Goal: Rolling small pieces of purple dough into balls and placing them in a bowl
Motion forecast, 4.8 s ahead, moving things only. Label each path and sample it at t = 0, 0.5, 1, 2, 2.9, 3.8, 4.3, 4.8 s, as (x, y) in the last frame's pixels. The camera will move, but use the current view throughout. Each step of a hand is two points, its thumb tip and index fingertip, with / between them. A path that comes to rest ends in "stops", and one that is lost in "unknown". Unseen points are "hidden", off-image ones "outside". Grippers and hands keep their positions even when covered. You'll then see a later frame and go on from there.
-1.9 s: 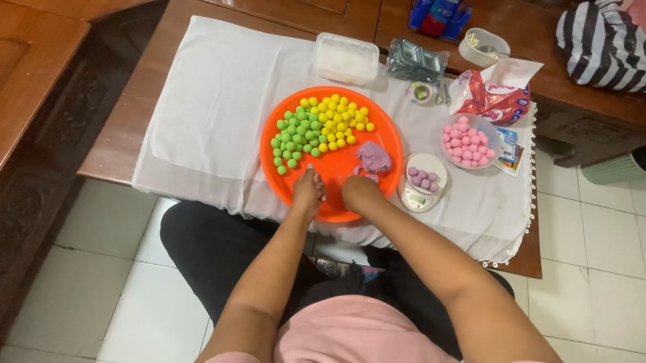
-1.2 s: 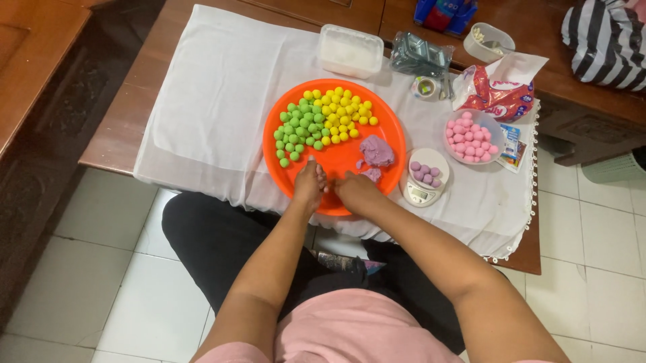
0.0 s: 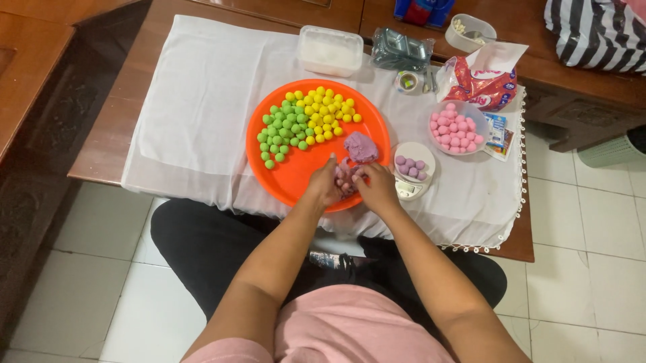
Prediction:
left hand: (331, 154)/(339, 167) (337, 172)/(344, 172) (336, 159)/(341, 163) (351, 159)/(354, 181) (329, 156)/(338, 164) (338, 172)/(346, 167) (334, 165)/(333, 161) (338, 156)/(352, 167)
right hand: (355, 179)/(357, 177) (351, 184)/(357, 176) (358, 175)/(360, 166) (352, 177)/(351, 173) (355, 180)/(360, 180) (350, 182)/(359, 174) (352, 175)/(356, 171) (345, 181)/(344, 167)

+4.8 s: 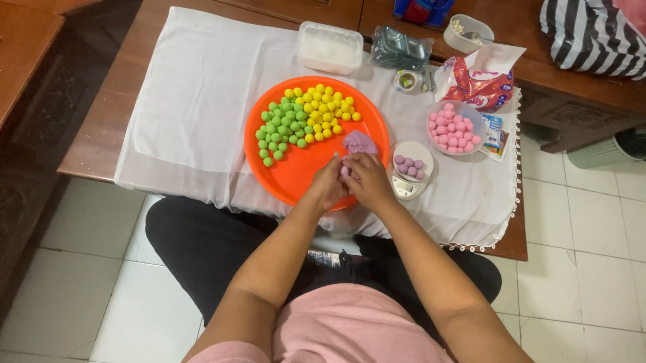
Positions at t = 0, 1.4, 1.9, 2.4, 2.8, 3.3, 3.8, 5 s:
small purple dough ball: (344, 170) (347, 158) (347, 161) (349, 158) (350, 159) (346, 158) stops
right hand: (344, 177)/(343, 163) (344, 161)/(344, 154) (347, 164)/(347, 155) (339, 166)/(347, 149) (341, 168)/(350, 149) (338, 166)/(346, 148) (349, 156)/(347, 147) (341, 159)/(343, 152)

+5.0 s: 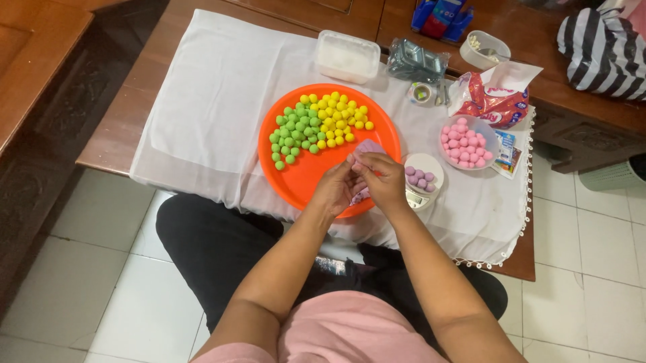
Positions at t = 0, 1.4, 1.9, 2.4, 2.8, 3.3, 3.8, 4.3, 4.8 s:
small purple dough ball: (354, 162) (359, 162) (359, 164) (361, 166) (364, 166) (445, 169) (442, 179) stops
left hand: (353, 152)/(355, 165) (352, 152)/(356, 166) (352, 152)/(357, 166) (356, 156)/(358, 168) (355, 158)/(354, 167) (345, 156)/(351, 165) (339, 159)/(346, 168) (334, 159)/(340, 168) (350, 168)/(346, 187)
right hand: (353, 166)/(355, 159) (358, 168)/(359, 157) (357, 166)/(360, 155) (354, 173)/(357, 159) (360, 171)/(360, 159) (441, 168)/(447, 163) (444, 182)/(443, 174) (449, 177)/(447, 173) (360, 205)/(363, 186)

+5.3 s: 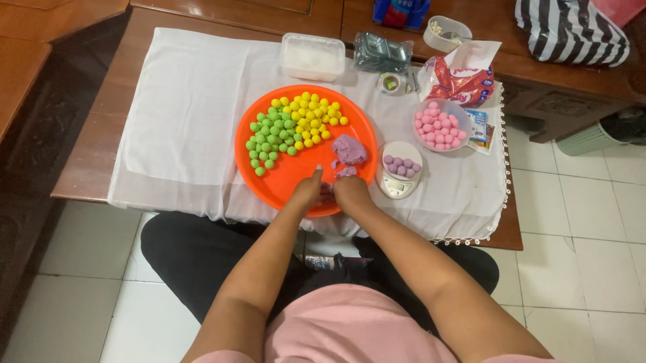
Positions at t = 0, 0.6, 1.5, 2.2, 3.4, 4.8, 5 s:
small purple dough piece: hidden hidden (308, 175) (324, 177) (332, 182) (298, 180) (308, 178)
left hand: (321, 165)/(325, 187) (323, 161)/(336, 173) (306, 167)/(309, 176) (312, 155)/(331, 179) (333, 183)/(335, 185) (294, 171)/(303, 167) (299, 161)/(313, 171)
right hand: (341, 190)/(341, 190) (332, 186)/(330, 182) (328, 178)/(327, 178) (334, 186)/(333, 175) (342, 177)/(347, 186) (322, 195)/(332, 192) (334, 185)/(334, 182)

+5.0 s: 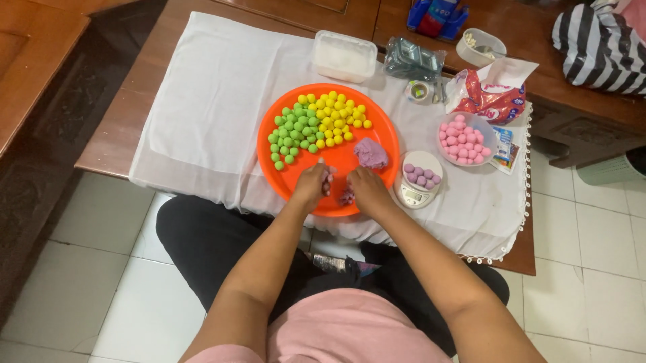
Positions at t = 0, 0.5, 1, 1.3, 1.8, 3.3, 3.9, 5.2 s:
small purple dough piece: (328, 176) (344, 183) (347, 177) (342, 183) (349, 181) hidden hidden (341, 181)
left hand: (321, 159)/(333, 170) (344, 170)/(344, 174) (341, 163)/(348, 170) (337, 164)/(343, 180) (345, 176)/(346, 169) (325, 167)/(331, 186) (308, 163)/(318, 182) (339, 173)/(340, 166)
right hand: (352, 187)/(353, 183) (358, 186)/(358, 182) (360, 187)/(362, 182) (360, 186)/(363, 186) (361, 183)/(365, 179) (359, 192)/(359, 190) (343, 193)/(342, 193) (355, 195)/(354, 188)

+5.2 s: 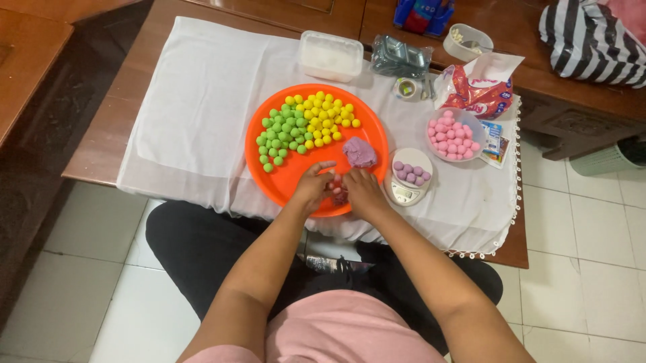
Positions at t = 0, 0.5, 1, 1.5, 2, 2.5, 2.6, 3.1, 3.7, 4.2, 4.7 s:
left hand: (332, 170)/(333, 163) (329, 154)/(343, 168) (342, 165)/(345, 185) (337, 169)/(339, 177) (320, 158)/(331, 167) (327, 158)/(331, 174) (330, 157)/(339, 173) (338, 160)/(347, 176) (329, 174)/(331, 160) (325, 157)/(331, 162) (332, 156)/(341, 168)
right hand: (349, 192)/(348, 186) (352, 180)/(353, 177) (343, 187)/(343, 179) (352, 183)/(348, 179) (350, 185)/(357, 190) (345, 176)/(345, 171) (339, 187)/(338, 167) (344, 184)/(342, 179) (359, 187)/(358, 183) (351, 172)/(351, 168) (341, 173)/(338, 161)

